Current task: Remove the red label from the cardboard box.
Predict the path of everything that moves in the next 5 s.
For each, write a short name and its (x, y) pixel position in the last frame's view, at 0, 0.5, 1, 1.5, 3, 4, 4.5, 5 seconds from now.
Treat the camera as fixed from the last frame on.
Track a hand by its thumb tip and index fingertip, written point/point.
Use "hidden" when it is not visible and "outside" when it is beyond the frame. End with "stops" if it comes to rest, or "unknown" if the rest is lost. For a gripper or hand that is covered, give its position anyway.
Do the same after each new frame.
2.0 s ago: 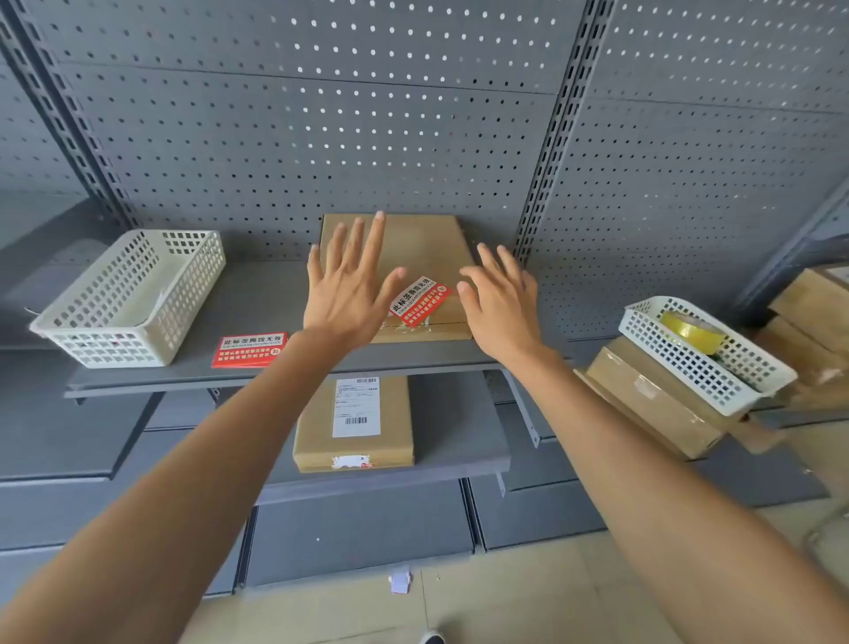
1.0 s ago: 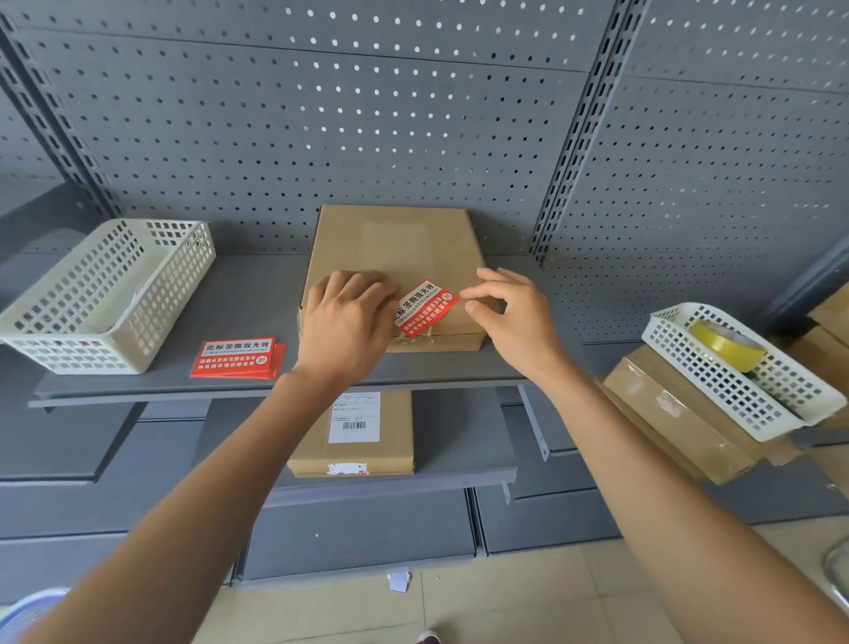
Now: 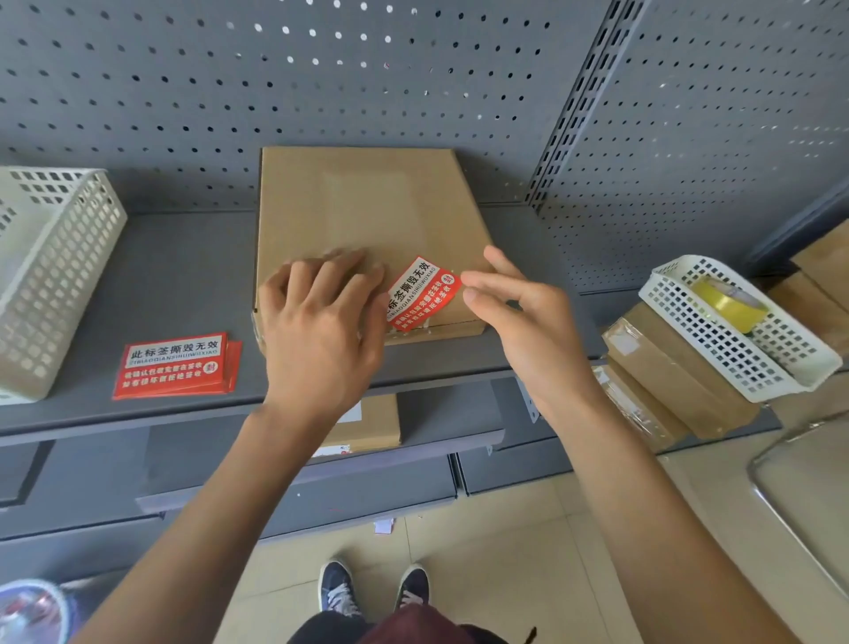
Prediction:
red and white label: (421, 295) (421, 295) (421, 295) (423, 296) (422, 292) (418, 299) (470, 293) (452, 312)
left hand: (372, 289)/(369, 274) (373, 288)/(370, 274) (372, 289)/(368, 275) (371, 291)/(368, 276) (372, 288)/(368, 278) (356, 316)/(357, 269) (349, 315)/(353, 273) (301, 364)/(282, 295)
right hand: (465, 292)/(459, 276) (464, 294)/(456, 279) (472, 289)/(461, 272) (469, 260)/(485, 279) (445, 278)/(462, 282) (445, 294)/(453, 298) (495, 293)/(490, 294) (474, 331)/(477, 337)

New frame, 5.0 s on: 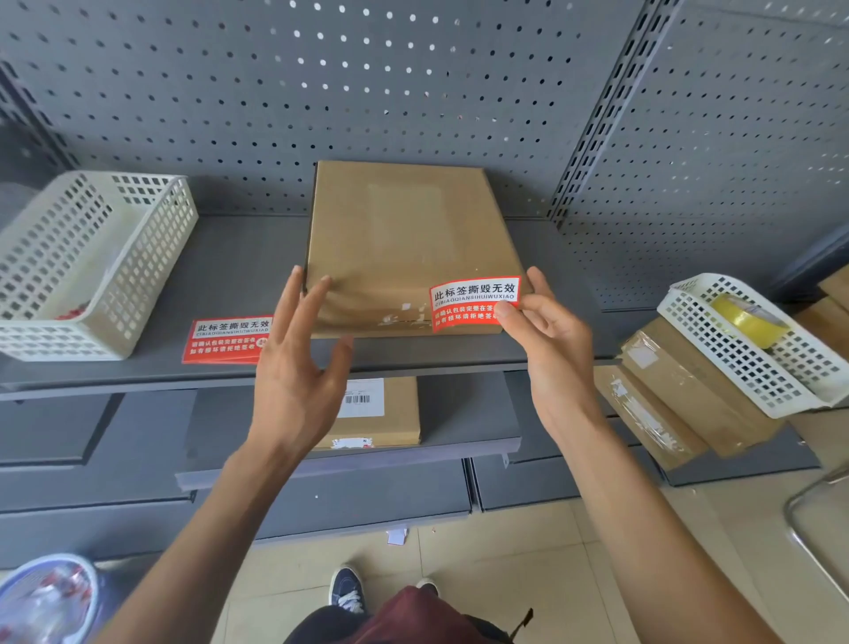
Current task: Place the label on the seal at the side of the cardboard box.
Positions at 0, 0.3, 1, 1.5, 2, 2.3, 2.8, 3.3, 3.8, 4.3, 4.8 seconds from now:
large flat cardboard box: (409, 244) (409, 244) (413, 201) (416, 211) (424, 212) (425, 212) (428, 215) (431, 216) stops
red and white label: (475, 303) (474, 280) (537, 117) (496, 151) (461, 179) (455, 185) (454, 195) (454, 201) (452, 206) (457, 203) (450, 203)
left hand: (341, 340)/(330, 278) (341, 330)/(331, 263) (344, 192)/(317, 123) (370, 192)/(357, 130) (390, 189)/(365, 131) (392, 197)/(365, 138) (391, 210)/(364, 145) (391, 215)/(365, 152) (387, 218)/(364, 154) (437, 226)/(377, 153) (404, 228)/(361, 151)
right hand: (495, 318)/(497, 326) (498, 293)/(492, 303) (573, 123)/(546, 123) (528, 154)/(510, 174) (500, 186)/(490, 206) (492, 193)/(485, 215) (487, 202)/(495, 226) (485, 207)/(496, 227) (491, 216)/(539, 188) (473, 211)/(527, 147) (466, 224)/(516, 152)

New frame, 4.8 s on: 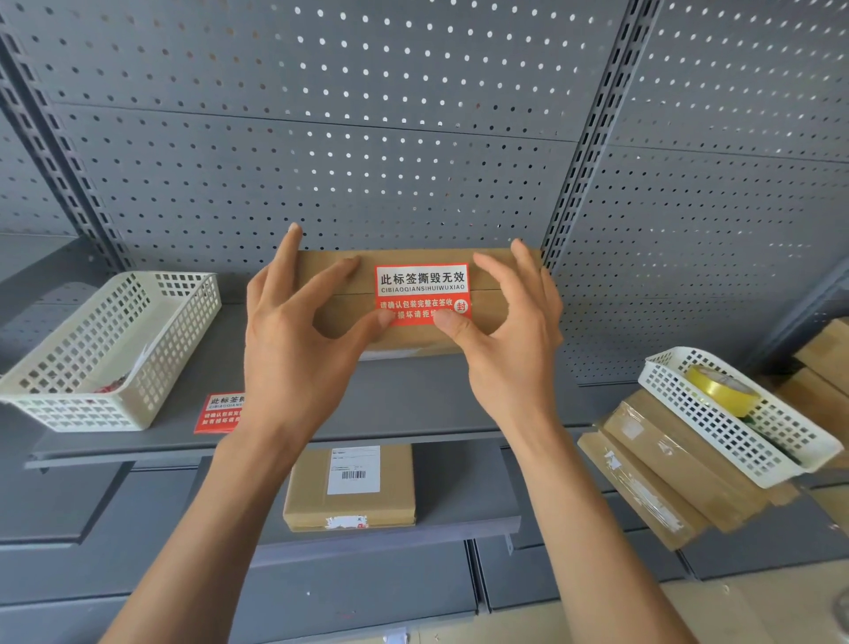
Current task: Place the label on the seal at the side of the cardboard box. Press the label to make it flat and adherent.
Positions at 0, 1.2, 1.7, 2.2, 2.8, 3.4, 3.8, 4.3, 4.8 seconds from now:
large flat cardboard box: (419, 303) (414, 309) (419, 313) (419, 316) (422, 329) (419, 339) (424, 344) (432, 344) (426, 339)
red and white label: (423, 295) (416, 303) (421, 313) (419, 317) (424, 331) (422, 345) (425, 347) (434, 347) (425, 343)
left hand: (386, 314)/(354, 259) (380, 318)/(342, 263) (405, 294)/(343, 273) (377, 294)/(342, 279) (404, 298)/(342, 289) (350, 304)/(337, 303) (395, 313)/(347, 309) (430, 324)/(360, 314) (391, 336)/(358, 316)
right hand: (435, 311)/(472, 257) (451, 315)/(467, 266) (429, 290)/(477, 258) (471, 289)/(482, 266) (429, 298)/(483, 278) (479, 303)/(484, 288) (464, 305)/(484, 292) (434, 321)/(484, 290) (468, 326)/(484, 282)

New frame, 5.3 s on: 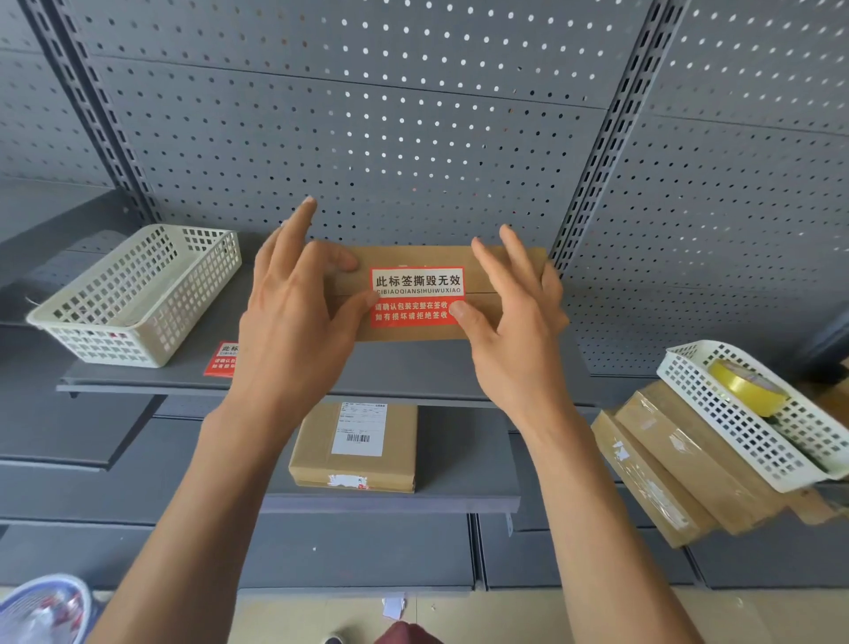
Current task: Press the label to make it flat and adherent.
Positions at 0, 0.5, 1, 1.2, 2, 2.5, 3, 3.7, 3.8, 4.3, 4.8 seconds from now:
large flat cardboard box: (419, 293) (425, 290) (426, 296) (424, 297) (423, 297) (421, 302) (416, 304) (414, 309) (413, 310) (414, 314) (413, 317)
red and white label: (417, 297) (425, 291) (427, 300) (425, 300) (423, 301) (418, 308) (413, 311) (412, 314) (411, 316) (412, 320) (412, 324)
left hand: (369, 295)/(349, 267) (418, 322)/(360, 261) (397, 327)/(360, 270) (385, 329)/(360, 272) (375, 320)/(360, 275) (369, 296)/(355, 279) (402, 295)/(349, 280) (363, 299)/(342, 282) (352, 297)/(343, 283) (395, 282)/(343, 292) (356, 279)/(345, 296)
right hand: (458, 301)/(477, 240) (423, 309)/(473, 229) (452, 315)/(475, 238) (466, 317)/(475, 240) (469, 312)/(472, 246) (466, 292)/(482, 241) (412, 292)/(461, 243) (467, 298)/(472, 252) (481, 295)/(471, 254) (424, 277)/(459, 264) (480, 284)/(465, 266)

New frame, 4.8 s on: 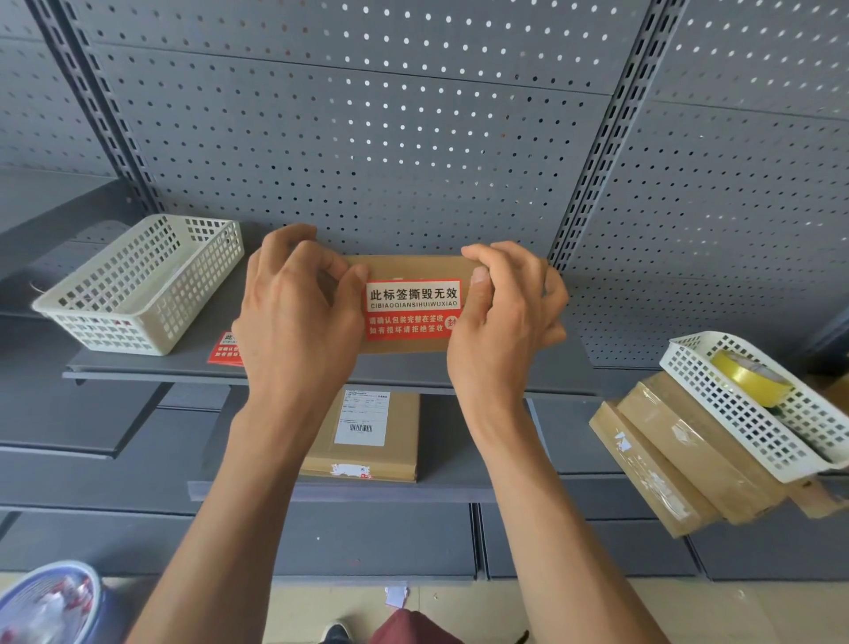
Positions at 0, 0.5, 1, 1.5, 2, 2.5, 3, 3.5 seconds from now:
large flat cardboard box: (414, 304) (416, 302) (415, 296) (412, 296) (409, 301) (417, 290) (421, 283) (412, 280)
red and white label: (413, 309) (414, 309) (415, 301) (411, 301) (408, 307) (410, 314) (414, 337) (407, 342)
left hand: (356, 264)/(345, 282) (378, 269)/(346, 277) (366, 296)/(348, 270) (402, 329)/(342, 275) (365, 327)/(342, 278) (354, 334)/(350, 288) (347, 353)/(363, 323) (342, 358)/(359, 333)
right hand: (480, 270)/(465, 252) (457, 267)/(461, 251) (462, 293)/(463, 243) (412, 324)/(449, 245) (467, 326)/(463, 254) (478, 341)/(463, 272) (476, 373)/(454, 309) (462, 379)/(445, 317)

